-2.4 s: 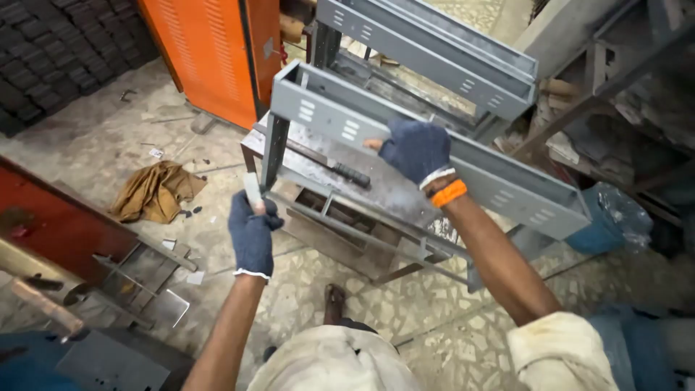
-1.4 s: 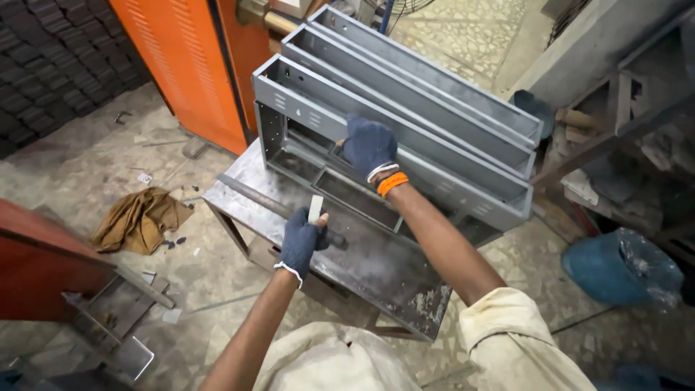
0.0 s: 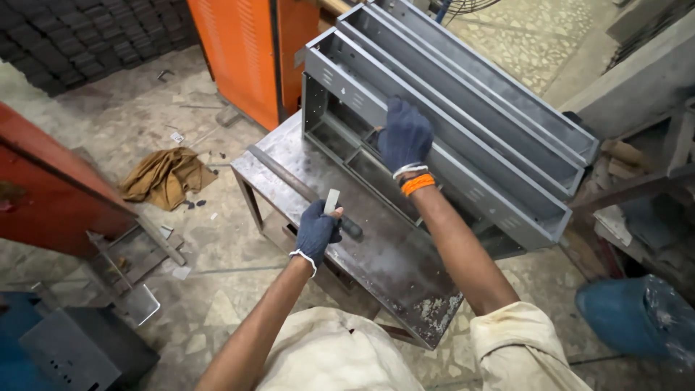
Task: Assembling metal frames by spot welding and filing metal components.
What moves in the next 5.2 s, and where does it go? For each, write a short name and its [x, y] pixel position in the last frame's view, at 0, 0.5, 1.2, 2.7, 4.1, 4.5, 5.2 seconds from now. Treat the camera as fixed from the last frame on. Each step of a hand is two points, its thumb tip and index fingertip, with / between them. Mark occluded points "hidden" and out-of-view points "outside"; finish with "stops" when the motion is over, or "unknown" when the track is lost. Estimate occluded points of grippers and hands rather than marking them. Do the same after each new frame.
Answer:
gray vented metal frame: [424, 163] [407, 141] stops
gray vented metal frame: hidden hidden hidden outside [190, 319] [181, 319] [76, 371]
small flat metal strip: [331, 202] [295, 217] [270, 224] hidden hidden [167, 337] outside
long metal file with black handle: [304, 191] [295, 183] [288, 190] [301, 209] stops
left hand: [339, 208]/[338, 210] [305, 221]/[305, 223] [280, 228]/[279, 233] outside [170, 328]/[175, 311] [180, 326]/[190, 305] [43, 385]/[53, 363]
right hand: [376, 124]/[390, 103] [332, 223]/[333, 203] [324, 229]/[326, 219] outside [172, 300]/[184, 295] [143, 291]/[171, 278] [17, 348]/[62, 327]

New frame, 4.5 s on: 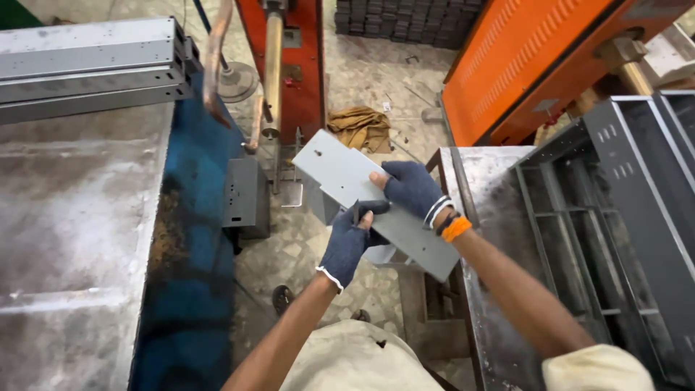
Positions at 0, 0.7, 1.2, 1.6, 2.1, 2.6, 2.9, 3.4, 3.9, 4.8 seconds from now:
gray vented metal frame: [371, 209] [302, 184] [282, 197] [274, 198] [267, 196] [270, 192] [274, 190] [272, 191] [271, 189] [281, 192]
small flat metal strip: [356, 212] [269, 176] [245, 202] [205, 142] [217, 136] [210, 139] [208, 134] hidden hidden hidden
left hand: [370, 212]/[383, 206] [287, 176]/[298, 169] [262, 202]/[271, 188] [206, 143]/[214, 141] [223, 138]/[230, 127] [208, 144]/[216, 130] [209, 134]/[213, 125] [222, 114]/[235, 104] [223, 134]/[227, 108] [258, 156]/[228, 117]
right hand: [373, 172]/[384, 180] [298, 145]/[313, 155] [242, 185]/[293, 131] [257, 189]/[293, 137] [254, 189]/[297, 127] [254, 185]/[289, 121] [254, 186]/[288, 124] [257, 190]/[295, 129] stops

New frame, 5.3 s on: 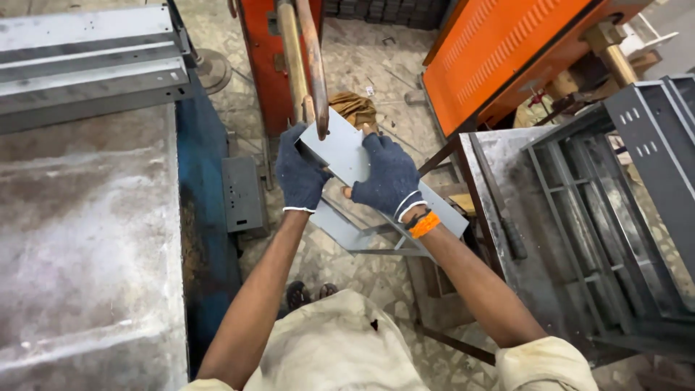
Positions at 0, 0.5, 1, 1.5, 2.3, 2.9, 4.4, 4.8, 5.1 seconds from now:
left hand: [338, 157]/[306, 131] [336, 157]/[303, 133] [335, 158]/[305, 130] [330, 161]/[307, 138] [325, 169]/[304, 140] [324, 164]/[301, 135] [323, 154]/[305, 133] [323, 159]/[306, 133] [319, 153]/[306, 132]
right hand: [346, 193]/[368, 127] [348, 189]/[366, 126] [346, 189]/[368, 125] [347, 195]/[370, 129] [339, 194]/[364, 127] [334, 180]/[355, 125] stops

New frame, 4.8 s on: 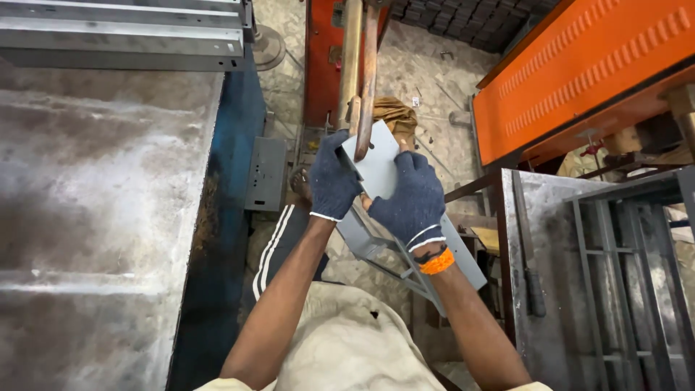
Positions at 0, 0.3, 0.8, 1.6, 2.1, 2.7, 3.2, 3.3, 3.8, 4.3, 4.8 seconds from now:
gray vented metal frame: [402, 217] [407, 211] [397, 219] [408, 218] [427, 206] [426, 207] [417, 221] [412, 225] [407, 237] [397, 242] [406, 294]
left hand: [357, 168]/[346, 138] [354, 160]/[346, 137] [352, 158]/[344, 129] [369, 180]/[342, 124] [379, 190]/[350, 151] [380, 194]/[347, 154] [372, 190]/[349, 145] [372, 192]/[347, 147] [373, 197]/[357, 150] [365, 200]/[357, 153] [336, 244]/[350, 212]
right hand: [365, 195]/[401, 146] [365, 192]/[400, 148] [360, 192]/[408, 138] [368, 193]/[407, 137] [380, 202]/[403, 130] [377, 199]/[407, 132] [377, 204]/[411, 138] [376, 207]/[412, 143] [373, 214]/[416, 156] [366, 217]/[420, 164] [370, 277]/[427, 219]

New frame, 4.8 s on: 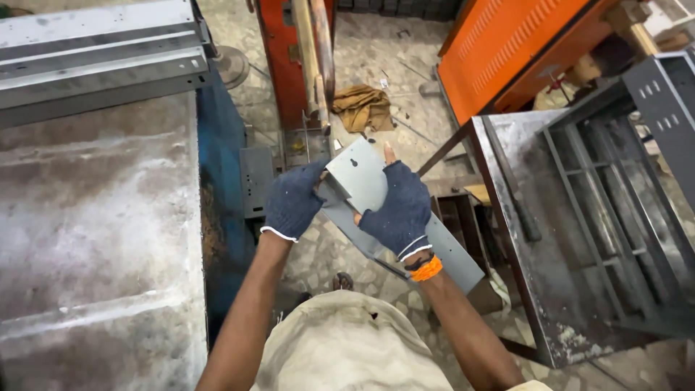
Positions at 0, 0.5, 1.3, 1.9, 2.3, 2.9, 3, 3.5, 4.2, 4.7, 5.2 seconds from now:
gray vented metal frame: [393, 217] [407, 245] [364, 239] [334, 218] [355, 227] [336, 216] [336, 218] [305, 254] [285, 221] [287, 171] [287, 160]
small flat metal strip: hidden [319, 197] [341, 172] [394, 201] [346, 173] [241, 113] [266, 131] [331, 177] [278, 131] [272, 86] [271, 74]
left hand: [325, 195]/[330, 162] [308, 188]/[313, 193] [321, 186]/[323, 188] [382, 220]/[393, 196] [376, 207]/[383, 180] [235, 148]/[232, 136] [222, 109]/[227, 122] [320, 182]/[318, 198] [261, 140]/[268, 158] [270, 97]/[272, 110] [269, 88]/[271, 100]
right hand: [359, 209]/[392, 142] [387, 245]/[437, 168] [454, 257]/[528, 201] [399, 247]/[412, 235] [398, 248]/[415, 235] [375, 228]/[390, 229] [375, 229]/[391, 234] [367, 237]/[368, 211] [322, 205]/[343, 148] [324, 148]/[347, 104] [325, 129]/[338, 92]

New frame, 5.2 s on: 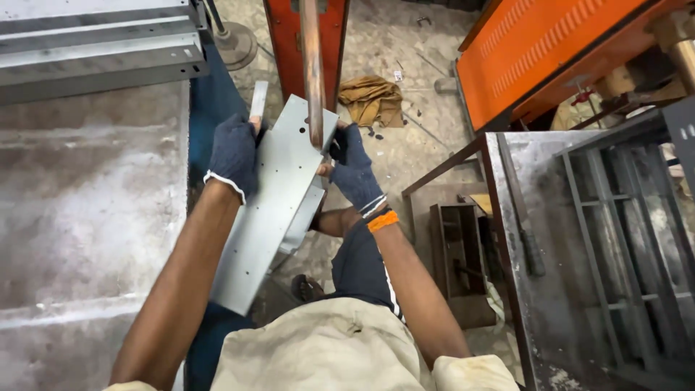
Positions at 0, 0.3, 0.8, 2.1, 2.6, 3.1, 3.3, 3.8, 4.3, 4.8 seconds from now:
gray vented metal frame: [271, 201] [273, 202] [270, 207] [281, 207] [279, 210] [272, 211] [270, 209] [270, 212] [260, 218] [260, 217]
small flat metal strip: [258, 102] [266, 109] [293, 176] [347, 138] hidden hidden hidden hidden hidden hidden
left hand: [256, 118]/[257, 132] [261, 123]/[265, 135] [280, 182]/[281, 178] [288, 139]/[284, 127] [290, 137]/[285, 126] [291, 134]/[288, 127] [289, 134]/[286, 126] [290, 137]/[287, 133] [281, 145]/[276, 140] [281, 147]/[278, 141]
right hand: [317, 170]/[337, 123] [318, 174]/[338, 127] [302, 187]/[319, 163] [346, 139]/[340, 127] [345, 126]/[332, 123] [345, 129]/[331, 121] [343, 129]/[332, 120] [342, 143]/[335, 124] [333, 154]/[328, 138] [334, 153]/[329, 138]

